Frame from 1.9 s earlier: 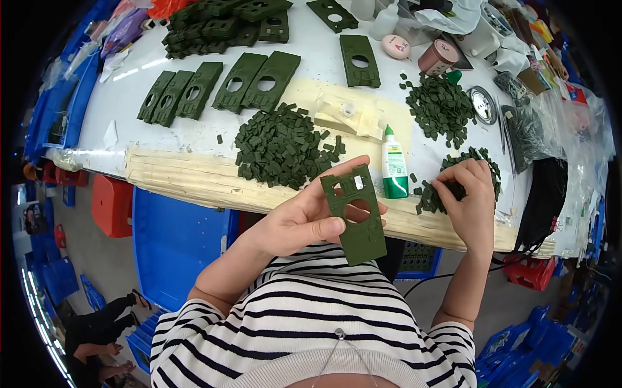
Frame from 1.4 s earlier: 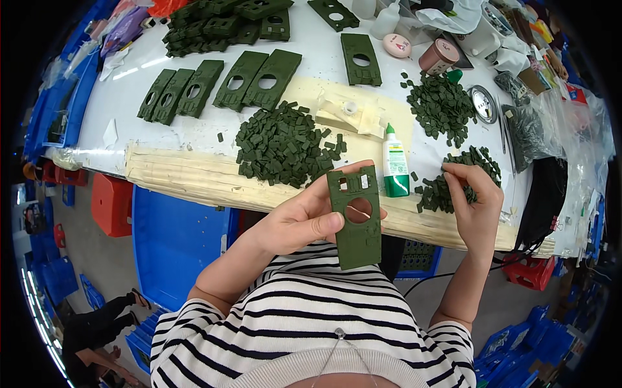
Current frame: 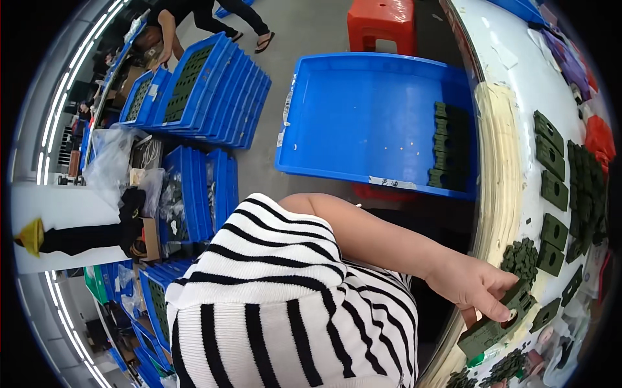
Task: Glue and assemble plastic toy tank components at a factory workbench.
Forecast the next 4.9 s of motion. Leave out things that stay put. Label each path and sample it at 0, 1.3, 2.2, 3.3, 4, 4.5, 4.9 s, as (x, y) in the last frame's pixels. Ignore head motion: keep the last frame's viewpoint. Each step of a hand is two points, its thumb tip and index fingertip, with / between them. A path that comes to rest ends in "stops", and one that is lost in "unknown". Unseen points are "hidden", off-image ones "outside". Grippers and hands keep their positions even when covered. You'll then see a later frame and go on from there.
green plastic tank hull: (498, 321) (469, 341) (480, 347) (474, 374) (490, 368) (495, 343) (504, 340)
left hand: (508, 314)/(517, 313) (513, 327)/(478, 339) (474, 343)/(476, 342) (463, 385)/(494, 362) (480, 376)/(502, 365) (480, 358)/(505, 344) (490, 354)/(514, 344)
right hand: (505, 383)/(506, 380) outside (459, 376)/(492, 364) (332, 361)/(334, 360) outside outside (471, 366)/(499, 374)

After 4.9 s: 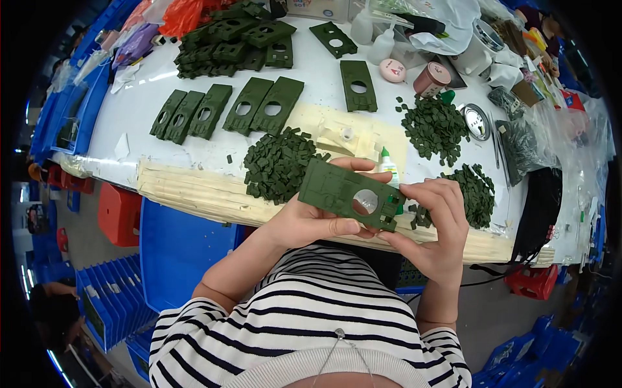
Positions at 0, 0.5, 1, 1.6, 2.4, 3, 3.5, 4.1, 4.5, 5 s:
green plastic tank hull: (351, 195) (347, 189) (331, 179) (338, 188) (510, 257) (513, 259) (508, 256) (507, 241) (510, 251) (496, 261)
blue tray of tank hulls: (411, 277) (411, 277) (411, 277) (411, 277) (422, 267) (407, 271) (423, 272) (499, 280) (514, 307) (518, 344)
left hand: (359, 224)/(369, 166) (353, 214)/(359, 154) (330, 194)/(348, 156) (335, 204)/(352, 161) (515, 273)/(515, 234) (507, 269)/(515, 230) (511, 271)/(520, 232) (510, 250)/(511, 226) (511, 262)/(517, 235) (493, 273)/(509, 242)
right hand: (385, 233)/(406, 189) (379, 227)/(403, 188) (445, 181)/(450, 174) (519, 187)/(523, 185) (403, 272)/(397, 272) (388, 277)/(384, 271) (397, 277)/(397, 271) (473, 291)/(470, 287) (494, 331)/(491, 327) (489, 384)/(484, 383)

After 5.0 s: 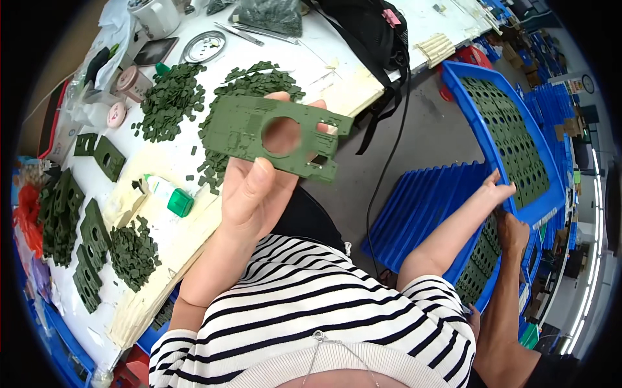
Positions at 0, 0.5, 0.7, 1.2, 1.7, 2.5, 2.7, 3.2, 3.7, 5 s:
green plastic tank hull: (273, 136) (202, 195) (159, 264) (129, 297) (156, 284) (139, 272) (138, 270) (136, 270) (144, 264) (121, 298)
blue tray of tank hulls: (505, 141) hidden hidden hidden hidden (352, 181) stops
left hand: (258, 162)/(287, 92) (190, 223)/(215, 150) (149, 293)/(168, 223) (117, 313)/(127, 271) (139, 272)/(176, 277) (149, 292)/(134, 245) (148, 286)/(131, 241) (145, 283)/(127, 240) (153, 280)/(133, 241) (117, 318)/(115, 267)
right hand: (521, 197)/(516, 198) (533, 131)/(522, 99) (252, 139)/(244, 119) (152, 242)/(143, 240) (160, 274)/(123, 255) (203, 109)/(212, 102) (212, 118)/(219, 110) (211, 122)/(215, 116) (155, 169)/(146, 161) (166, 216)/(161, 211)

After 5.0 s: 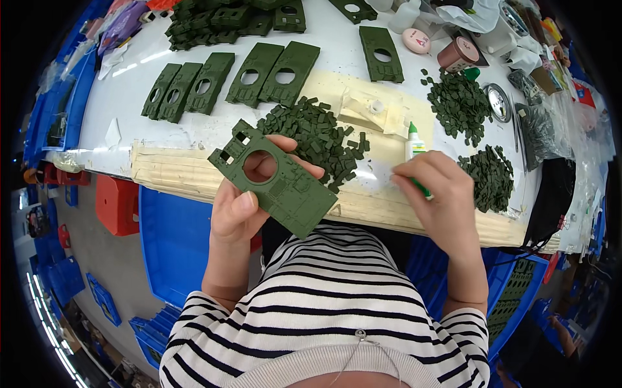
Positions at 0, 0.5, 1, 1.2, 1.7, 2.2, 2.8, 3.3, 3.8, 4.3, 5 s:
green plastic tank hull: (274, 179) (289, 191) (314, 193) (311, 193) (318, 196) (366, 199) (377, 193) (375, 191) (374, 191) (376, 194) (377, 230)
small green plastic hatch piece: hidden hidden hidden hidden hidden (399, 177) (373, 182) (366, 180) (364, 180) (364, 184) hidden
left hand: (252, 200)/(292, 137) (275, 207)/(310, 153) (306, 207)/(338, 162) (307, 203)/(334, 163) (314, 210)/(340, 171) (364, 216)/(373, 160) (378, 216)/(385, 160) (379, 214)/(384, 157) (378, 214)/(384, 159) (379, 220)/(385, 166) (369, 234)/(391, 205)
right hand: (404, 178)/(408, 172) (366, 177)/(354, 161) (379, 171)/(380, 161) (378, 176)/(374, 164) (389, 176)/(389, 165) (407, 185)/(405, 166) (386, 192)/(389, 181) (378, 189)/(384, 181) (379, 190)/(383, 184) (376, 190)/(386, 185) (397, 204)/(392, 161)

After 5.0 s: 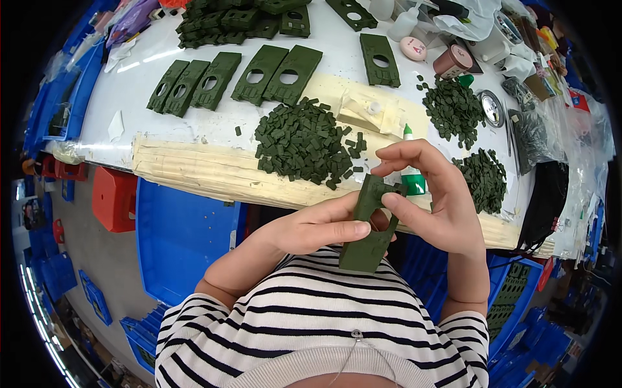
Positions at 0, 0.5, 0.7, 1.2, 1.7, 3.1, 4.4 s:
green plastic tank hull: (372, 224) (360, 241) (356, 209) (354, 177) (360, 167) (353, 139) (351, 142)
small green plastic hatch piece: hidden hidden hidden hidden (453, 156) (403, 180) (384, 182)
left hand: (365, 227)/(386, 202) (353, 216)/(380, 236) (346, 181)/(376, 188) (364, 204)/(374, 150) (361, 182)/(377, 144) (365, 159)/(363, 108) (365, 167)/(362, 115)
right hand: (392, 197)/(387, 156) (398, 265)/(386, 187) (392, 239)/(404, 181) (462, 167)/(465, 162) (461, 165)/(459, 155) (411, 189)/(419, 179) (394, 186)/(402, 178)

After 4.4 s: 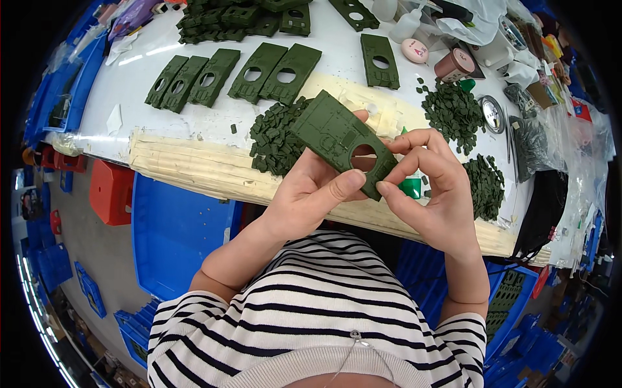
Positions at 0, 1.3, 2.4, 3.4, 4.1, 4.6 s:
green plastic tank hull: (345, 144) (351, 145) (211, 136) (154, 65) (167, 63) (134, 218)
green plastic tank hull: (165, 81) (165, 81) (165, 81) (165, 81) (176, 68) (145, 220)
green plastic tank hull: (184, 83) (184, 83) (184, 83) (184, 83) (192, 81) (161, 220)
left hand: (358, 169)/(358, 116) (350, 155)/(369, 116) (223, 155)/(190, 108) (173, 70)/(157, 85) (182, 84)/(165, 87) (154, 230)/(146, 237)
right hand: (387, 190)/(396, 182) (378, 214)/(400, 170) (414, 177)/(413, 142) (383, 204)/(381, 193) (374, 225)/(375, 213) (366, 228)/(370, 214)

